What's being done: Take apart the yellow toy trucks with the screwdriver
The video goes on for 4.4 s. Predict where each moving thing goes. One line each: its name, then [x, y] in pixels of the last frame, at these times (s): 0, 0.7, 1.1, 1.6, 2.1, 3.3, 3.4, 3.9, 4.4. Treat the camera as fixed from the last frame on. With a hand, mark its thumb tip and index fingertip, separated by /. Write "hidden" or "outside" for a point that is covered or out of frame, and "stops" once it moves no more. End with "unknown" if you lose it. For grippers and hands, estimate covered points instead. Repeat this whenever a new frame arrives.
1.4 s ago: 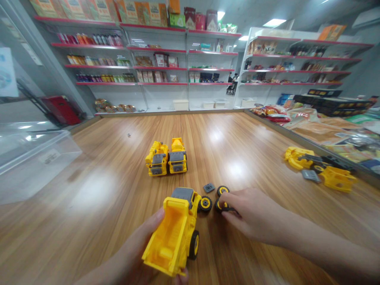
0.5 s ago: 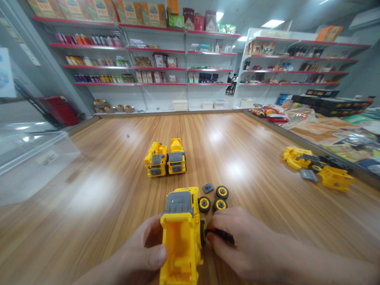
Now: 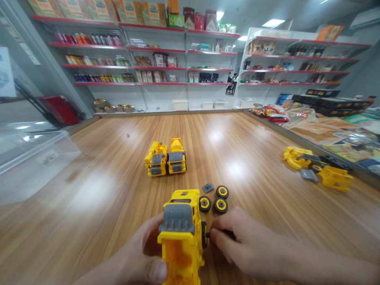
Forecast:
yellow toy dump truck body: [180, 240] [183, 238] [183, 237] [182, 236] [181, 236] [180, 235] [180, 235] [180, 234] [179, 231]
left hand: [170, 278]/[194, 227] [173, 253]/[194, 221] [174, 249]/[195, 223] [175, 247]/[196, 221] [176, 245]/[197, 220] [173, 244]/[194, 215] [174, 244]/[194, 215] [172, 244]/[194, 209] [170, 237]/[189, 218]
right hand: [214, 235]/[225, 258] [214, 240]/[217, 252] [213, 237]/[215, 252] [213, 236]/[214, 245] [211, 232]/[213, 243] [212, 236]/[213, 241] [212, 232]/[215, 246] [208, 254]/[200, 224] [217, 244]/[211, 228]

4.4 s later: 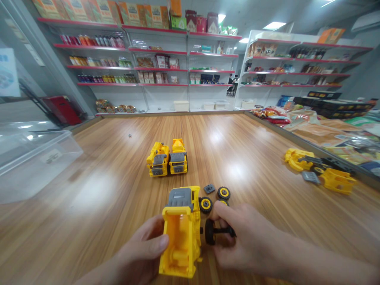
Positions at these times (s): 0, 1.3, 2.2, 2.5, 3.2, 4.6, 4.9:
yellow toy dump truck body: [180, 231] [179, 228] [175, 221] [169, 220] [163, 214] [174, 221] [171, 225]
black toy truck chassis: hidden hidden [194, 221] [189, 224] [181, 208] [192, 212] [190, 214]
black screwdriver: [226, 230] [226, 219] [229, 203] [229, 216] [216, 211] [217, 215] [219, 218]
black toy wheel with yellow hub: [210, 231] [215, 215] [213, 222] stops
left hand: [172, 238]/[191, 218] [171, 233]/[191, 218] [169, 212]/[192, 213] [175, 220]/[192, 220] [164, 205]/[187, 210] [175, 219]/[193, 232] [173, 213]/[191, 236]
right hand: [219, 245]/[212, 229] [226, 224]/[225, 225] [220, 205]/[217, 204] [217, 215]/[214, 223] [224, 219]/[210, 209] [213, 228]/[221, 222] [215, 233]/[223, 223]

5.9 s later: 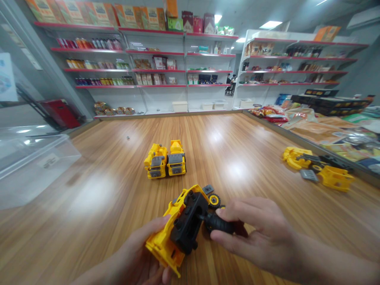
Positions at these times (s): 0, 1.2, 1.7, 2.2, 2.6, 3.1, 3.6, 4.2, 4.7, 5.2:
yellow toy dump truck body: [170, 233] [174, 234] [177, 227] [178, 228] [182, 230] [188, 233] stops
black toy truck chassis: [189, 222] [195, 227] [195, 217] [196, 220] [201, 220] [207, 227] [208, 228] [209, 230] [209, 231] [208, 228]
black screwdriver: [218, 223] [221, 227] [223, 207] [218, 210] [220, 213] [223, 219] [227, 221] hidden hidden [229, 222]
left hand: [168, 213]/[179, 269] [176, 217]/[193, 254] [180, 229]/[186, 239] [184, 236]/[191, 238] [187, 266]/[196, 247] [190, 283]/[200, 232] outside/[200, 232] [184, 284]/[199, 225] outside/[201, 230] [188, 283]/[200, 230]
right hand: [219, 233]/[225, 230] [226, 234]/[224, 230] [216, 208]/[212, 213] [219, 213]/[211, 215] [223, 220]/[217, 219] [219, 222]/[213, 225] [220, 221]/[214, 226] [219, 220]/[216, 231] [219, 219]/[218, 233] [220, 222]/[218, 231]

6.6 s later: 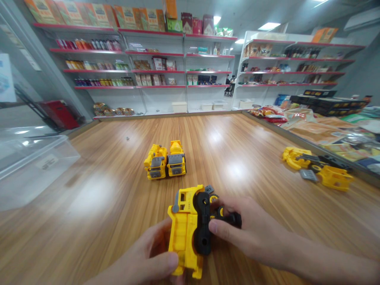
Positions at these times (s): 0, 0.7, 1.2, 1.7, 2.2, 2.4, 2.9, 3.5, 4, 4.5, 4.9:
yellow toy dump truck body: [184, 230] [175, 221] [175, 221] [177, 219] [175, 226] [177, 224] [184, 231] [184, 227] [184, 231] [183, 229] [181, 227]
black toy truck chassis: [202, 223] [194, 214] [194, 213] [195, 211] [194, 218] [195, 216] [203, 229] [203, 220] [204, 224] [202, 222] [200, 218]
black screwdriver: [229, 219] [223, 217] [219, 227] [224, 221] [223, 226] [222, 228] [225, 226] [217, 221] [219, 220] [221, 219] [223, 218]
left hand: [181, 260]/[197, 238] [173, 236]/[187, 240] [175, 235]/[188, 240] [177, 234]/[189, 240] [175, 244]/[188, 243] [178, 244]/[192, 245] [188, 259]/[197, 234] [187, 246]/[194, 235] [189, 252]/[194, 234] [187, 247]/[196, 234] [185, 248]/[194, 236]
right hand: [212, 223]/[215, 224] [222, 225]/[215, 217] [222, 235]/[210, 226] [227, 232]/[210, 228] [217, 233]/[215, 225] [220, 235]/[214, 227] [220, 229]/[221, 241] [220, 227]/[217, 234] [217, 231]/[217, 242] [221, 232]/[216, 240] [223, 229]/[212, 211]

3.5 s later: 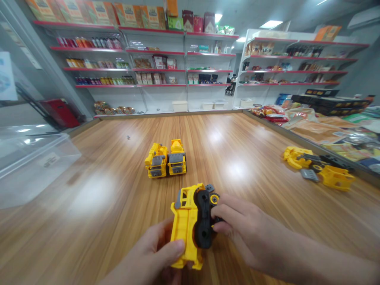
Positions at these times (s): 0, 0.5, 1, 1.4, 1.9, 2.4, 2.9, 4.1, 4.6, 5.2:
yellow toy dump truck body: [185, 225] [185, 230] [184, 228] [182, 225] [181, 226] [183, 227] [186, 232] [182, 236] [181, 238] [179, 235]
black toy truck chassis: [204, 219] [204, 222] [203, 220] [201, 216] [201, 216] [202, 219] [205, 224] [204, 241] [202, 240] [199, 236]
black screwdriver: [218, 219] [220, 219] [222, 218] [224, 217] [225, 219] hidden hidden hidden [227, 240] [226, 246]
left hand: [188, 244]/[195, 234] [190, 250]/[194, 232] [188, 245]/[196, 232] [186, 246]/[194, 234] [187, 244]/[195, 231] [188, 248]/[195, 233] [188, 252]/[196, 226] [193, 267]/[181, 203] [198, 269]/[177, 204] [191, 266]/[178, 202]
right hand: [221, 225]/[217, 233] [218, 230]/[218, 240] [221, 231]/[216, 239] [224, 228]/[213, 210] [221, 225]/[210, 206] [218, 223]/[216, 233] [220, 232]/[215, 240] [216, 243]/[210, 251] [212, 237]/[206, 253] [213, 248]/[206, 247]

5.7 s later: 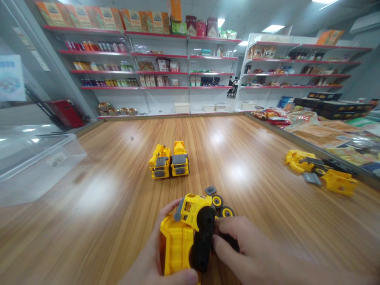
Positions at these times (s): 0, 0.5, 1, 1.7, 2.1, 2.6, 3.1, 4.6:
yellow toy dump truck body: [182, 236] [181, 236] [179, 236] [179, 228] [182, 239] [181, 245] [167, 246] [163, 231]
black toy truck chassis: [202, 239] [201, 236] [200, 233] [198, 232] [203, 248] [207, 255] [216, 223] [229, 176]
black screwdriver: [228, 241] hidden hidden [228, 225] [228, 229] [227, 230] hidden hidden

